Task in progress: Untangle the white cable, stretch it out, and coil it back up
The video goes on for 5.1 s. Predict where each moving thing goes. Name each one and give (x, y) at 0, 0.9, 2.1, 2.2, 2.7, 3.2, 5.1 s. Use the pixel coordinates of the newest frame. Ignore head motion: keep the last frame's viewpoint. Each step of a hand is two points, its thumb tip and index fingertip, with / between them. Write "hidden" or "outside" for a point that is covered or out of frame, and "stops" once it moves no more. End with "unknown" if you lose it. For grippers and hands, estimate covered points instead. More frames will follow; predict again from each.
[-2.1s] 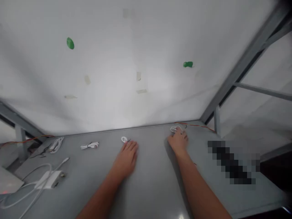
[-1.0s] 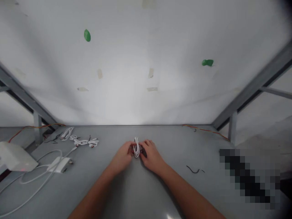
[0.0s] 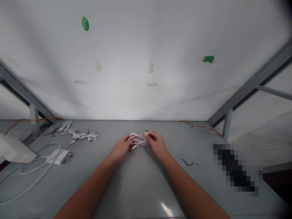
left hand: (137, 137)/(138, 138) (137, 138)/(139, 140) (136, 141)/(136, 137) (133, 138)/(131, 133) (113, 128)/(112, 126) (73, 128)/(71, 128) (106, 123)/(109, 126)
right hand: (145, 135)/(144, 137) (139, 141)/(140, 140) (144, 138)/(141, 137) (145, 136)/(144, 136) (155, 129)/(157, 132) unknown

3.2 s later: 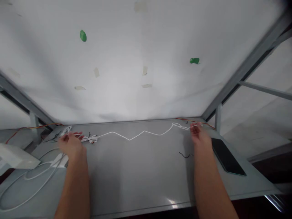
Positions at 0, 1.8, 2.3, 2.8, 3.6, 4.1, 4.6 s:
white cable: (136, 136) (141, 135) (137, 139) (138, 139) (139, 131) (139, 134) (141, 139)
left hand: (75, 132)/(73, 132) (106, 125)/(109, 128) (90, 128)/(91, 130) (106, 128)/(104, 129) (138, 139)/(138, 139) (116, 130)/(116, 132) (133, 137)/(135, 137)

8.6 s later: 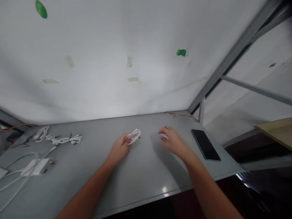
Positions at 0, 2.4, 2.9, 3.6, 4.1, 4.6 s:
white cable: (133, 136) (122, 134) (122, 133) (121, 135) (120, 137) (125, 134)
left hand: (132, 136)/(133, 138) (121, 131)/(124, 134) unknown
right hand: (161, 138)/(158, 135) (124, 137)/(119, 137) (126, 137)/(123, 138) (124, 137)/(120, 139) (126, 134)/(122, 136) (128, 135)/(125, 136)

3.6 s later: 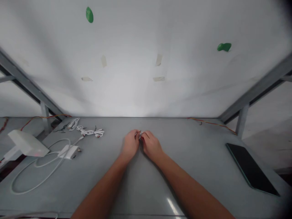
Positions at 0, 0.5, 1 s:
left hand: (139, 133)/(141, 133) (142, 140)/(144, 135) (142, 137)/(146, 136)

